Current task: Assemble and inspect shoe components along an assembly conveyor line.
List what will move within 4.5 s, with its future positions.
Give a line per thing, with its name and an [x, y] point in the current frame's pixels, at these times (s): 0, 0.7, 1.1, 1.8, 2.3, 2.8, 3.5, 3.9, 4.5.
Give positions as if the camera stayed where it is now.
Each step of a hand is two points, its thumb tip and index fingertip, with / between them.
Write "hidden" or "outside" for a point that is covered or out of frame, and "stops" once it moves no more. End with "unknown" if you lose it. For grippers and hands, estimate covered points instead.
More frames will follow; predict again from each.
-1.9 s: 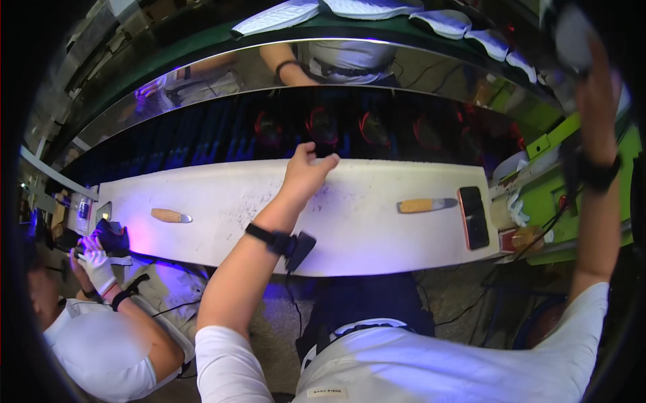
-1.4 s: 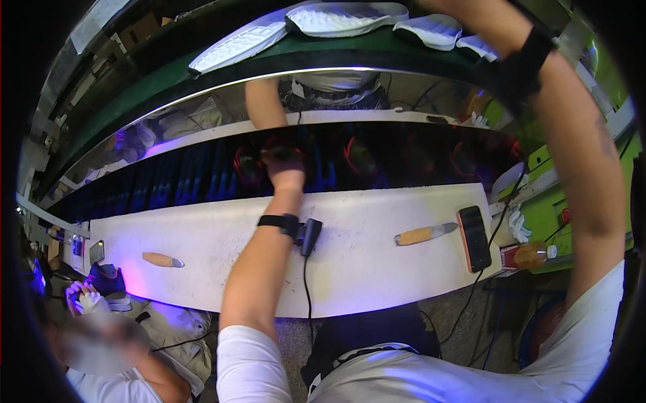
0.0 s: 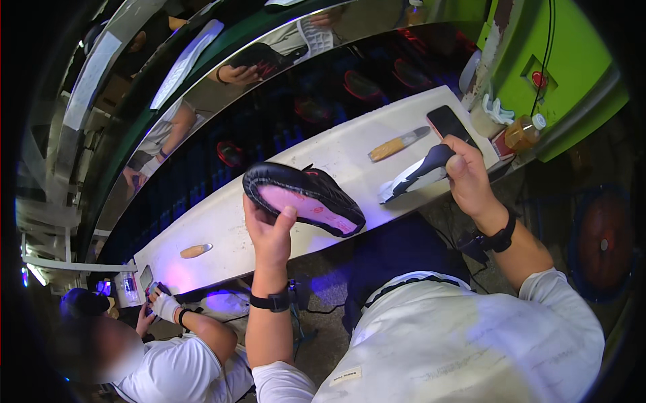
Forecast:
black shoe upper with pink laces: [303, 198] [346, 206] [352, 210] [368, 234] [373, 224] [395, 199] [392, 186] [333, 252] [347, 247]
white and black shoe sole: [416, 173] [370, 237] [371, 235] [391, 274] [400, 266] [427, 226] [420, 195] [343, 276] [364, 285]
left hand: [293, 206]/[267, 177] [352, 240]/[324, 213] [367, 250]/[340, 250] [394, 285]/[357, 285] [402, 275]/[367, 282] [405, 244]/[390, 237] [403, 224]/[388, 204] [353, 286]/[315, 271] [374, 302]/[338, 276]
right hand: [452, 159]/[433, 164] [369, 227]/[385, 220] [368, 243]/[389, 217] [394, 285]/[417, 255] [402, 274]/[392, 223] [440, 171]/[419, 193] [425, 191]/[412, 155] [369, 292]/[334, 250] [370, 294]/[376, 269]

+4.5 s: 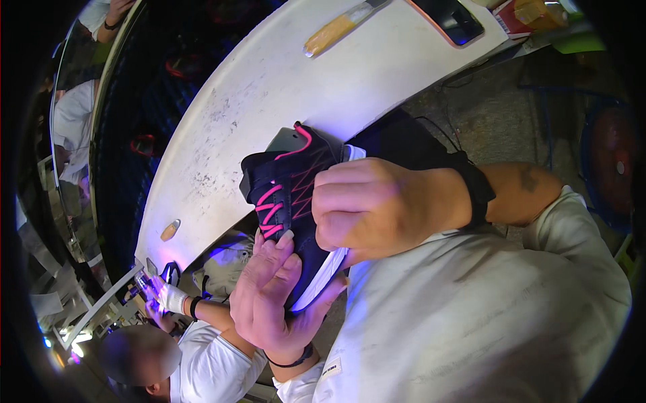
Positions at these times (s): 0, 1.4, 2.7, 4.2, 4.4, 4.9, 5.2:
black shoe upper with pink laces: [293, 207] [230, 140] [271, 96] [243, 99] [262, 137] [337, 191] [294, 217]
white and black shoe sole: [325, 270] [262, 102] [304, 48] [216, 32] [280, 90] [391, 175] [355, 217]
left hand: [350, 278]/[288, 257] [274, 155]/[201, 129] [312, 128]/[230, 101] [245, 76]/[204, 78] [313, 172]/[232, 128] [414, 221]/[326, 180] [353, 267]/[278, 186]
right hand: [344, 264]/[342, 235] [158, 60]/[168, 63] outside/[206, 26] [198, 1]/[202, 15] [249, 70]/[214, 52] [430, 220]/[352, 156] [397, 292]/[287, 176]

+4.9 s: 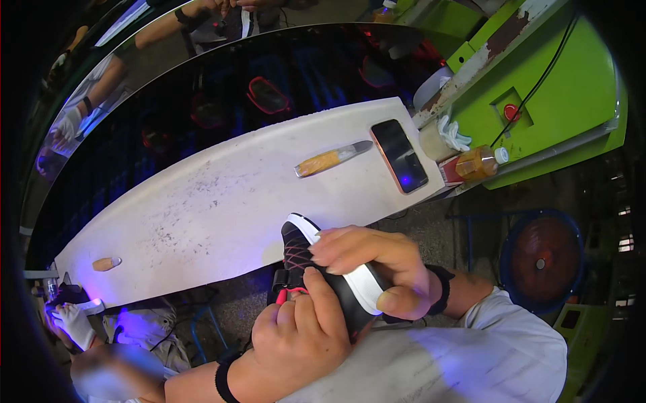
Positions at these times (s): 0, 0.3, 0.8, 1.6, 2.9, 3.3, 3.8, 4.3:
black shoe upper with pink laces: [318, 282] [290, 293] [220, 265] hidden hidden hidden hidden hidden
white and black shoe sole: [355, 277] [333, 298] [240, 290] hidden hidden hidden hidden hidden
black shoe upper with pink laces: [208, 112] [208, 112] [208, 112] [192, 117] [168, 228] [270, 268] [286, 282] [295, 285]
white and black shoe sole: hidden hidden hidden outside [328, 230] [306, 297] [316, 309] [320, 331]
left hand: [359, 310]/[309, 274] [323, 333]/[273, 270] [219, 295]/[191, 280] [213, 114]/[179, 118] [236, 234]/[215, 214] [300, 253]/[269, 223] [310, 321]/[274, 309] [317, 339]/[274, 336]
right hand: [380, 300]/[337, 262] [356, 347]/[304, 264] [261, 286]/[235, 230] unknown

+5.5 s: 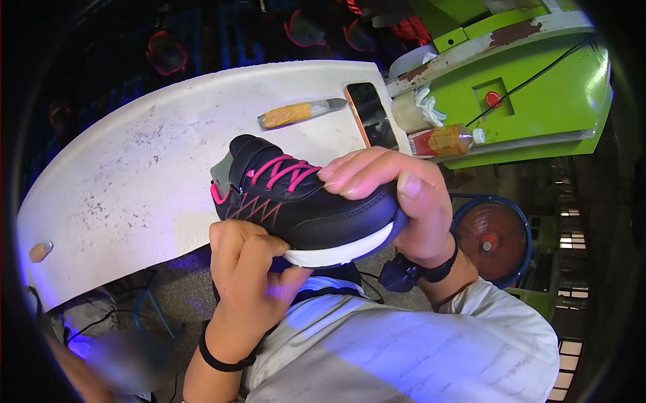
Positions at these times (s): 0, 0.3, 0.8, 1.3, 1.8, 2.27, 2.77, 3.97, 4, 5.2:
black shoe upper with pink laces: [298, 201] [311, 171] [281, 195] [227, 277] [208, 272] [199, 254] [158, 230] [163, 188] [162, 187] [282, 213]
white and black shoe sole: [338, 252] [356, 200] [325, 222] [294, 343] [270, 306] [259, 282] [159, 276] [242, 124] [241, 118] [309, 163]
left hand: [307, 260]/[281, 248] [315, 225]/[297, 206] [318, 252]/[292, 200] [295, 381]/[189, 337] [256, 358]/[177, 338] [222, 342]/[165, 301] [144, 297]/[112, 249] [177, 223]/[132, 159] [173, 223]/[132, 159] [294, 251]/[219, 176]
right hand: [404, 182]/[344, 195] [367, 189]/[370, 148] [481, 251]/[346, 180] [269, 334]/[278, 300] [246, 316]/[259, 264] [233, 306]/[240, 275] [174, 297]/[162, 263] [265, 36]/[198, 57] [288, 38]/[223, 46] [405, 135]/[264, 53]

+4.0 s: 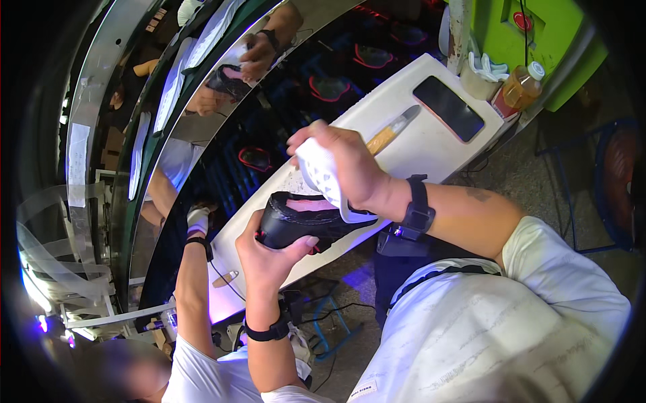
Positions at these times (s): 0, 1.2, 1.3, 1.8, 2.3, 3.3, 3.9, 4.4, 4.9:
black shoe upper with pink laces: [303, 222] [342, 222] [360, 236] [367, 240] [293, 220] hidden hidden hidden hidden
white and black shoe sole: [325, 176] [352, 193] [376, 216] [388, 224] [312, 242] hidden hidden hidden hidden
left hand: [312, 238]/[282, 213] [375, 240]/[320, 211] [393, 261]/[337, 226] [396, 251]/[343, 226] [291, 272]/[267, 217] [319, 213]/[301, 214] [320, 209]/[303, 210] [353, 199]/[335, 189] [347, 205]/[342, 201]
right hand: [315, 131]/[293, 147] [336, 186]/[301, 158] [368, 234]/[327, 190] [391, 248]/[346, 219] [341, 251]/[304, 192] [387, 137]/[379, 112] unknown

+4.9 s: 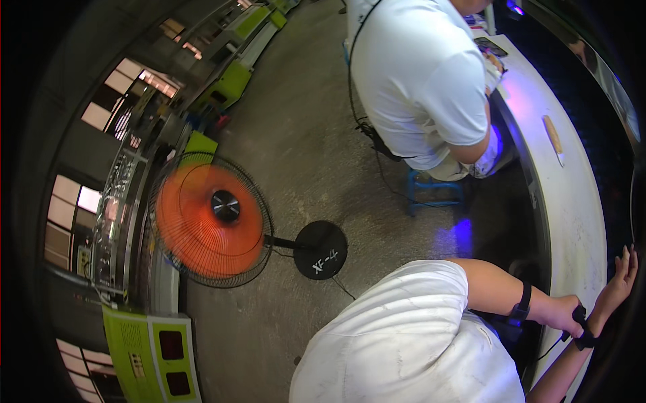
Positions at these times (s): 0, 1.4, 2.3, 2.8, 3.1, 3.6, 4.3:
black shoe upper with pink laces: hidden hidden hidden [620, 270] [614, 272] [620, 272] [587, 281]
left hand: [575, 337]/[576, 329] [483, 317]/[488, 310] [552, 272]/[552, 271] [560, 259]/[560, 256] [562, 263]/[561, 260] [564, 263]/[566, 257] [565, 290]/[590, 280]
right hand: [624, 260]/[631, 248] [586, 302]/[583, 303] [578, 302]/[576, 300] [611, 268]/[612, 273] [615, 298]/[614, 307] [619, 263]/[626, 258] unknown

